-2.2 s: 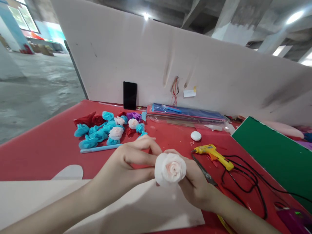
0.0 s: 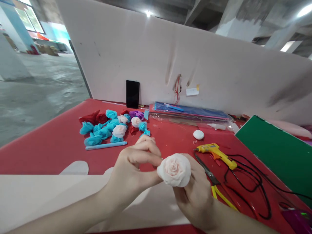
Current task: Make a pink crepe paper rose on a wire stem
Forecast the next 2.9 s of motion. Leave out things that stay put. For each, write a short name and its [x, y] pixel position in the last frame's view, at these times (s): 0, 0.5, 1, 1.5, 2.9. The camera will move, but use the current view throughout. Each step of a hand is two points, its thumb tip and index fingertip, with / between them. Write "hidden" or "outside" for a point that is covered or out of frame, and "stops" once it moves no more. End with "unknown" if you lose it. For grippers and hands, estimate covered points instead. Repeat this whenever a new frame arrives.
pink crepe paper rose on wire stem: [175, 170] [179, 157] [151, 163] [139, 179] [138, 179]
large pink paper petal: [76, 168] [76, 168] [76, 168] [74, 171] [49, 155]
left hand: [177, 168]/[167, 181] [169, 160]/[173, 147] [80, 155]/[93, 157] [74, 171]/[72, 175] [51, 148]/[55, 146]
right hand: [172, 174]/[161, 175] [177, 162]/[167, 165] [150, 177]/[147, 193] [136, 195]/[140, 210] [135, 195]/[140, 211]

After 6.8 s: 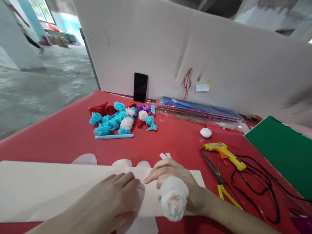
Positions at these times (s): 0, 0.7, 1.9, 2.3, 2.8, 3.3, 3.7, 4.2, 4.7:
pink crepe paper rose on wire stem: [174, 198] [172, 183] [118, 175] [112, 184] [104, 195] [109, 185] [120, 172] [140, 152] [140, 152]
large pink paper petal: [139, 224] [137, 220] [83, 152] [79, 153] [68, 171] [73, 166] [80, 160] stops
small pink paper petal: [122, 163] [122, 163] [122, 163] [122, 163] [122, 163] [122, 163] [122, 163] [122, 163] [126, 168]
long pink crepe paper sheet: [90, 189] [90, 189] [90, 189] [89, 198] [86, 203] [91, 199] [96, 197] stops
left hand: [126, 205]/[135, 194] [125, 203]/[129, 204] [92, 139]/[95, 140] [92, 140]/[96, 141] [87, 154]/[94, 158] [85, 157]/[94, 151] [91, 151]/[102, 149] [111, 157]/[110, 159] [123, 163]/[123, 171]
right hand: [166, 200]/[155, 197] [162, 183]/[152, 195] [130, 183]/[123, 192] [126, 186]/[113, 187] [127, 196]/[114, 195] [130, 190]/[119, 193] [133, 181]/[124, 186] [142, 164]/[136, 175] [142, 165]/[138, 177]

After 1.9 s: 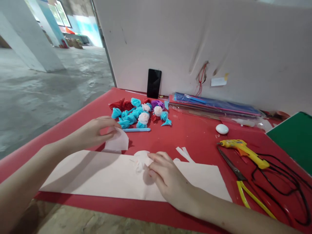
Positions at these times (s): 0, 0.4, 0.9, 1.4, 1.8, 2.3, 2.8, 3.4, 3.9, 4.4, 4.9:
pink crepe paper rose on wire stem: [142, 163] [137, 170] [132, 179] [136, 172] [143, 161] [160, 144] [160, 144] [176, 161] [235, 189] [240, 170] [244, 153]
large pink paper petal: [117, 140] [115, 141] [108, 155] [110, 152] [115, 148] stops
small pink paper petal: [141, 154] [141, 154] [141, 154] [141, 154] [141, 154] [141, 154] [148, 158] [148, 157] [192, 148] [238, 136] [240, 136]
long pink crepe paper sheet: [129, 177] [126, 179] [122, 183] [125, 181] [127, 180] stops
left hand: [118, 130]/[119, 132] [119, 132]/[121, 133] [115, 144]/[120, 148] [113, 146]/[119, 142] [117, 141]/[125, 141] [134, 147]/[132, 149] [145, 154]/[144, 161] [143, 154]/[144, 157] [182, 139]/[185, 146] [240, 136]/[245, 132] [219, 145]/[259, 139]
right hand: [153, 171]/[147, 178] [150, 173]/[138, 174] [152, 182]/[140, 180] [154, 177]/[144, 179] [155, 170]/[148, 174] [162, 155]/[157, 165] [163, 156]/[160, 167] [171, 164]/[160, 168] [200, 168]/[182, 165] unknown

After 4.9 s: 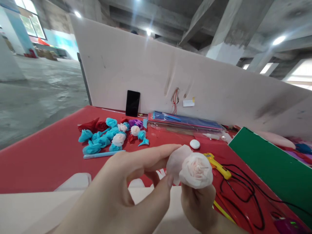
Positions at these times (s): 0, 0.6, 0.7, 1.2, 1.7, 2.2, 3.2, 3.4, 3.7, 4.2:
pink crepe paper rose on wire stem: [196, 171] [188, 156] [187, 156] [183, 158] [177, 157] [174, 155] [202, 141] [200, 141] [197, 140] [198, 139]
small pink paper petal: hidden hidden hidden [169, 157] hidden hidden [186, 147] [184, 147] [183, 152] hidden
left hand: [168, 171]/[191, 163] [171, 167]/[192, 153] [170, 167]/[191, 152] [172, 169]/[189, 142] [178, 169]/[180, 140] [181, 169]/[179, 140] [171, 151]/[167, 131] [171, 151]/[166, 128] [173, 156]/[165, 121] [168, 155]/[175, 158]
right hand: [181, 172]/[178, 188] [173, 169]/[166, 186] [173, 170]/[165, 188] [171, 175]/[161, 192] [173, 180]/[169, 203] [174, 180]/[175, 208] [190, 158]/[183, 166] [188, 158]/[181, 167] [186, 157]/[178, 160] [188, 157]/[183, 164]

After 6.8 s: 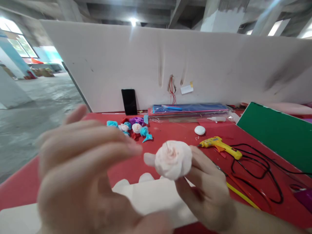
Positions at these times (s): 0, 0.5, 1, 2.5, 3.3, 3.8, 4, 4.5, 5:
pink crepe paper rose on wire stem: [173, 159] [174, 205] [175, 219] [185, 129] [175, 145] [176, 144] [173, 142] [169, 141] [169, 139]
small pink paper petal: [150, 159] [174, 173] [175, 179] [163, 143] [156, 146] [156, 147] [155, 147] [154, 148] [158, 147]
right hand: [172, 172]/[165, 179] [180, 174]/[175, 178] [185, 178]/[176, 180] [175, 148]/[164, 149] [168, 155]/[162, 169] [166, 157]/[162, 174] [164, 156]/[163, 176] [166, 158]/[159, 170] [167, 159]/[160, 175]

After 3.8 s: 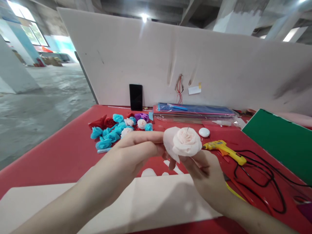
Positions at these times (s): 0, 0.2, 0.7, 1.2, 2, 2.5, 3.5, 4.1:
pink crepe paper rose on wire stem: [187, 142] [185, 140] [182, 138] [182, 136] [187, 131] [183, 136] [184, 142] [182, 142]
small pink paper petal: [171, 142] [169, 142] [169, 143] [171, 143] [175, 135] [173, 139] [173, 143] [172, 144]
left hand: [165, 150]/[191, 145] [171, 148]/[191, 146] [172, 147]/[194, 149] [176, 147]/[192, 151] [170, 139]/[173, 137] [168, 141]/[169, 151] [167, 147]/[170, 159] [164, 144]/[165, 156]
right hand: [177, 154]/[171, 170] [175, 153]/[173, 172] [178, 155]/[170, 165] [179, 155]/[170, 170] [182, 149]/[174, 167] [180, 156]/[170, 171] [177, 161]/[166, 163] [177, 163]/[165, 178]

